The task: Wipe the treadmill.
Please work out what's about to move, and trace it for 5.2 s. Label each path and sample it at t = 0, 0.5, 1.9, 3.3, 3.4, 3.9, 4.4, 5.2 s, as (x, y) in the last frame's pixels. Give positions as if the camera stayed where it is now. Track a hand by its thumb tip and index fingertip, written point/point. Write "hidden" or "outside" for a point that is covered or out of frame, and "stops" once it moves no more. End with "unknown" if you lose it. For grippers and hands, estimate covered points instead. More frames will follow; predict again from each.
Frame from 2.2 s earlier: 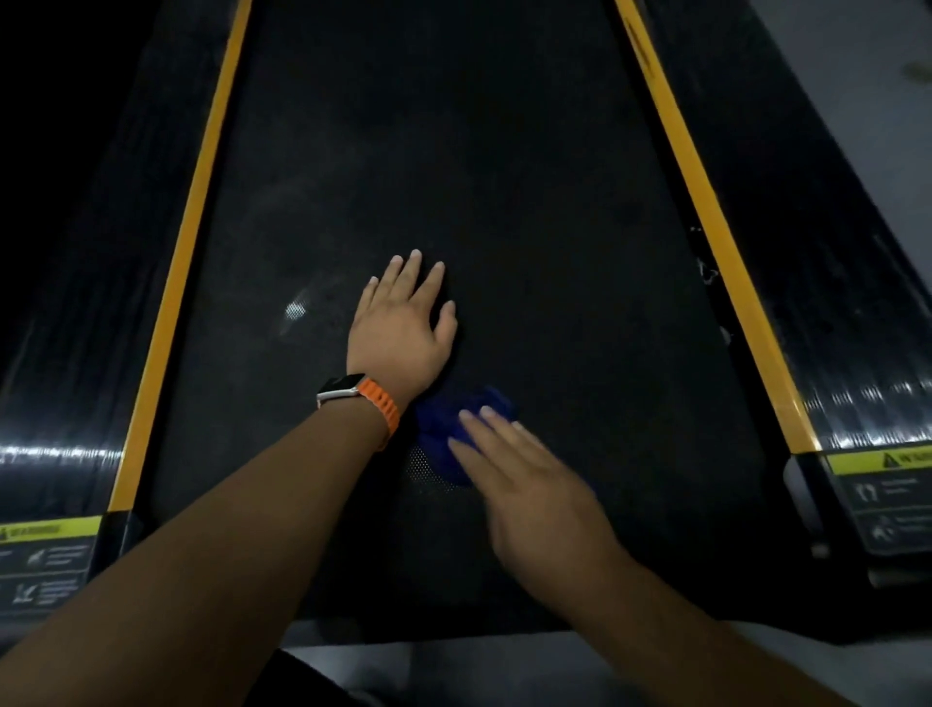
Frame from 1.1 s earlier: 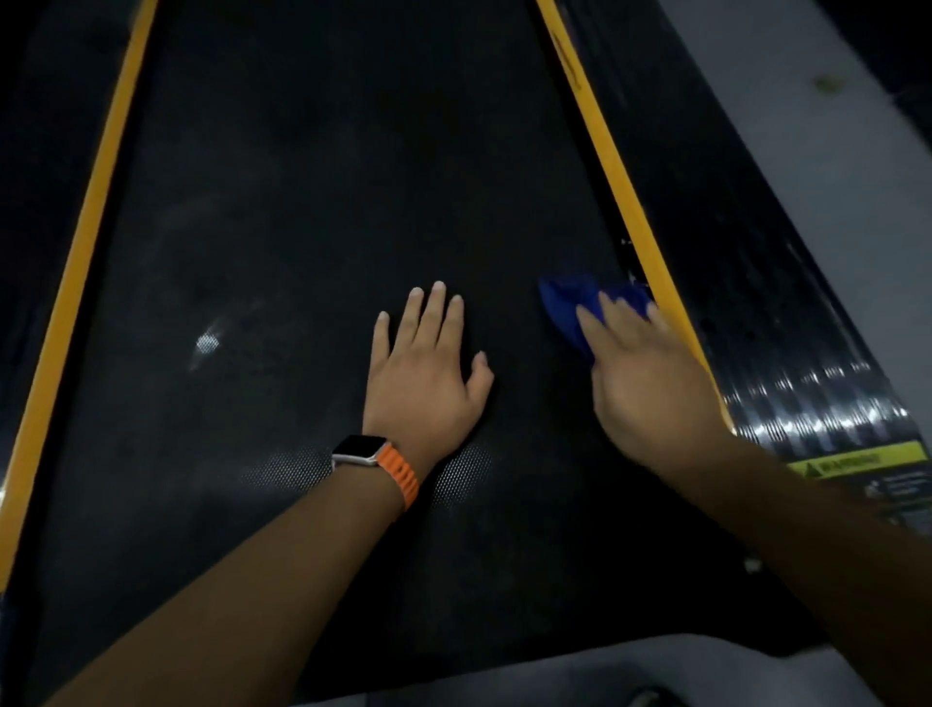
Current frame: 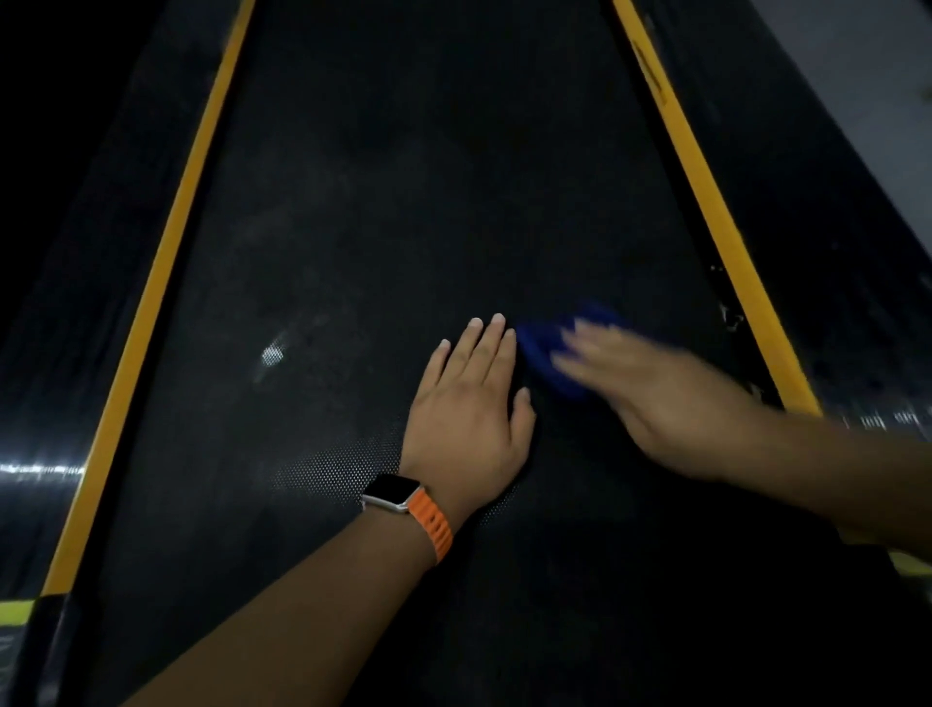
blue cleaning cloth: (565, 350) (537, 309) (432, 324) (387, 179) (354, 157) (350, 127) (275, 146) (231, 128)
left hand: (520, 388)/(505, 333) (519, 388)/(504, 331) (393, 360)/(384, 308) (262, 308)/(242, 263) (260, 307)/(240, 262) stops
right hand: (615, 391)/(561, 351) (584, 342)/(539, 306) (482, 330)/(430, 311) (407, 211)/(401, 179) (350, 194)/(361, 170) (354, 162)/(362, 150) (287, 170)/(284, 151) (248, 144)/(233, 129)

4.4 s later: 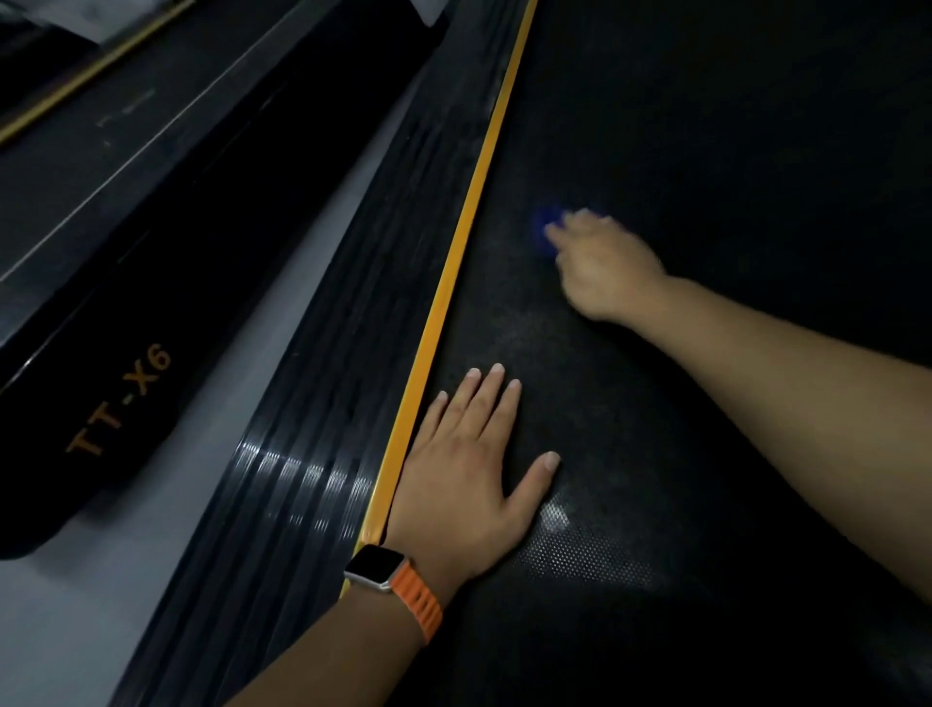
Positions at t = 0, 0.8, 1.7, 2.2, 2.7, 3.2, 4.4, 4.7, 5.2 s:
blue cleaning cloth: (553, 230) (497, 201) (535, 191) (511, 268) (518, 357) (571, 440) (656, 314) (657, 431) (659, 387)
right hand: (563, 259)/(557, 235) (514, 220)/(496, 201) (549, 215)/(539, 195) (539, 292)/(517, 266) (556, 383)/(519, 354) (621, 485)/(563, 449) (665, 359)/(661, 305) (695, 466)/(636, 402) (643, 408)/(655, 365)

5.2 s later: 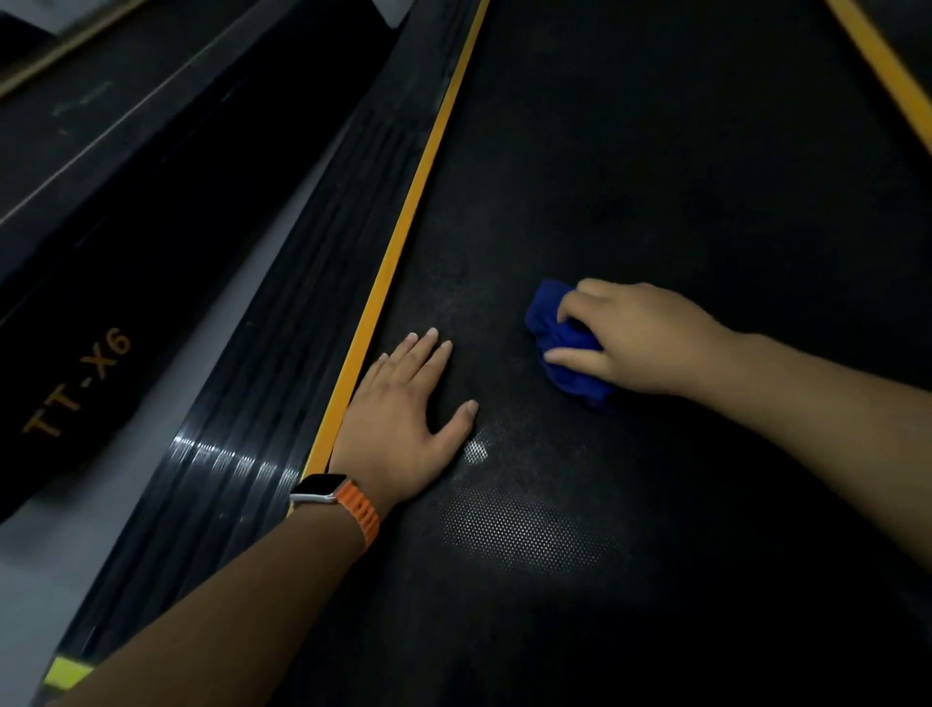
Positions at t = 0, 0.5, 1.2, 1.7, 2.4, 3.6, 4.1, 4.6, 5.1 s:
blue cleaning cloth: (565, 340) (553, 323) (424, 262) (421, 271) (473, 186) (464, 270) (513, 280) (524, 299) (518, 319)
right hand: (549, 356)/(565, 324) (544, 338)/(560, 323) (428, 269)/(430, 261) (426, 283)/(422, 270) (473, 197)/(470, 186) (487, 272)/(466, 261) (537, 288)/(525, 276) (545, 306)/(534, 296) (540, 332)/(532, 320)

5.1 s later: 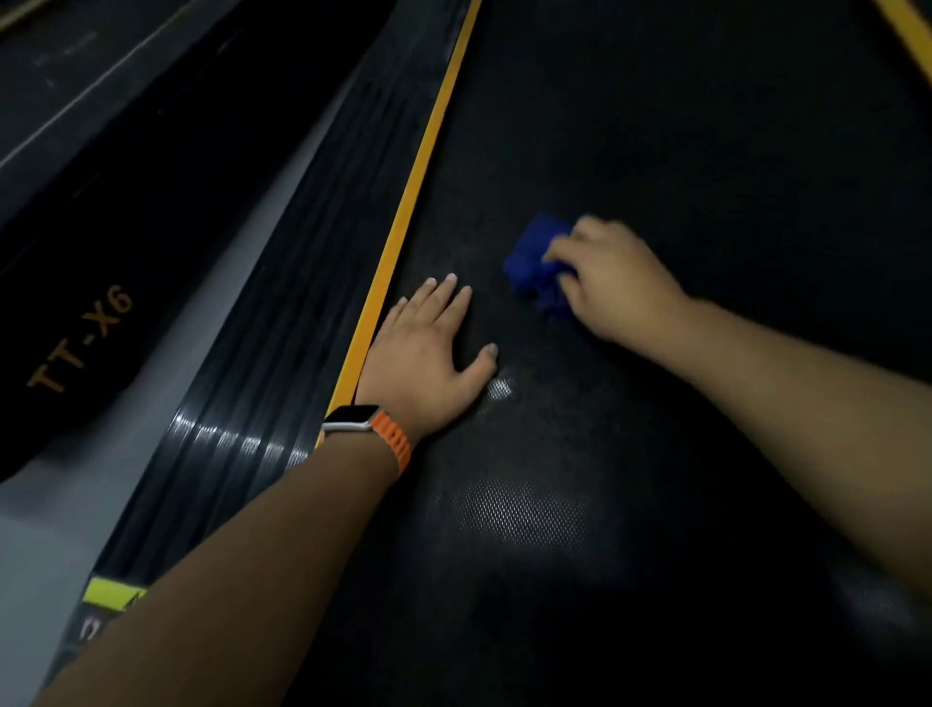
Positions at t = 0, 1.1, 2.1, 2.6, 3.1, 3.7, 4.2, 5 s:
blue cleaning cloth: (539, 264) (549, 323) (592, 365) (514, 339) (479, 349) (507, 363) (486, 337) (468, 402)
left hand: (493, 343)/(463, 283) (473, 434)/(439, 365) (477, 433)/(441, 366) (478, 432)/(443, 365) (475, 436)/(442, 366) stops
right hand: (561, 277)/(552, 266) (577, 350)/(571, 335) (631, 393)/(622, 378) (540, 358)/(531, 340) (504, 371)/(496, 361) (505, 337)/(491, 345) (508, 373)/(493, 323) (512, 416)/(485, 401)

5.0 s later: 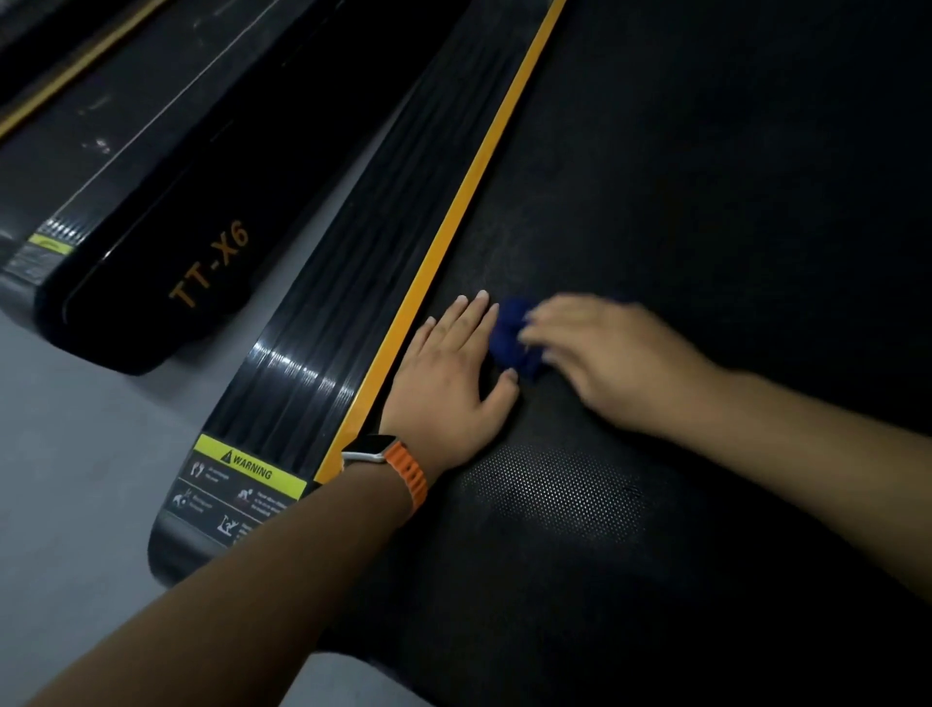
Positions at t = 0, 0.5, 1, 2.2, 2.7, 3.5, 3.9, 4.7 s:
blue cleaning cloth: (515, 335) (524, 360) (557, 305) (494, 420) (489, 352) (501, 166) (495, 187) (415, 423)
left hand: (513, 369)/(495, 300) (514, 375)/(494, 301) (512, 374)/(494, 296) (468, 361)/(468, 304) (466, 365)/(468, 304) (418, 338)/(429, 271) (418, 337)/(428, 270) (410, 344)/(428, 274)
right hand: (555, 354)/(532, 338) (566, 378)/(532, 365) (604, 315)/(573, 297) (539, 451)/(488, 421) (523, 381)/(484, 358) (528, 169)/(506, 152) (515, 192)/(489, 183) (463, 452)/(410, 426)

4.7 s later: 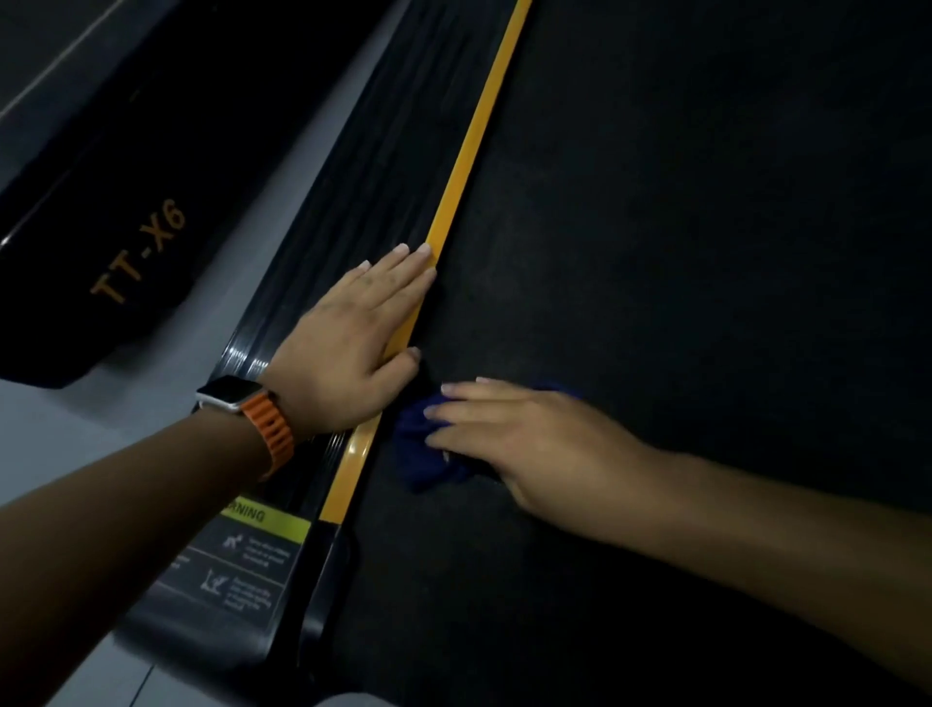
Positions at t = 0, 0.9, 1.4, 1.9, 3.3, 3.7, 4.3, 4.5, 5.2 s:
blue cleaning cloth: (434, 440) (416, 414) (471, 393) (505, 394) (664, 347) (662, 463) (737, 376) (716, 454) outside
left hand: (420, 350)/(431, 266) (417, 350)/(432, 265) (427, 428)/(432, 347) (431, 429)/(430, 343) (516, 496)/(509, 389) (539, 512)/(546, 403) (635, 540)/(658, 427) (635, 540)/(654, 426) (697, 548)/(712, 426)
right hand: (490, 469)/(429, 445) (469, 444)/(437, 424) (532, 443)/(493, 410) (563, 425)/(527, 397) (719, 375)/(677, 346) (754, 486)/(697, 452) (798, 396)/(751, 364) (788, 486)/(738, 458) outside

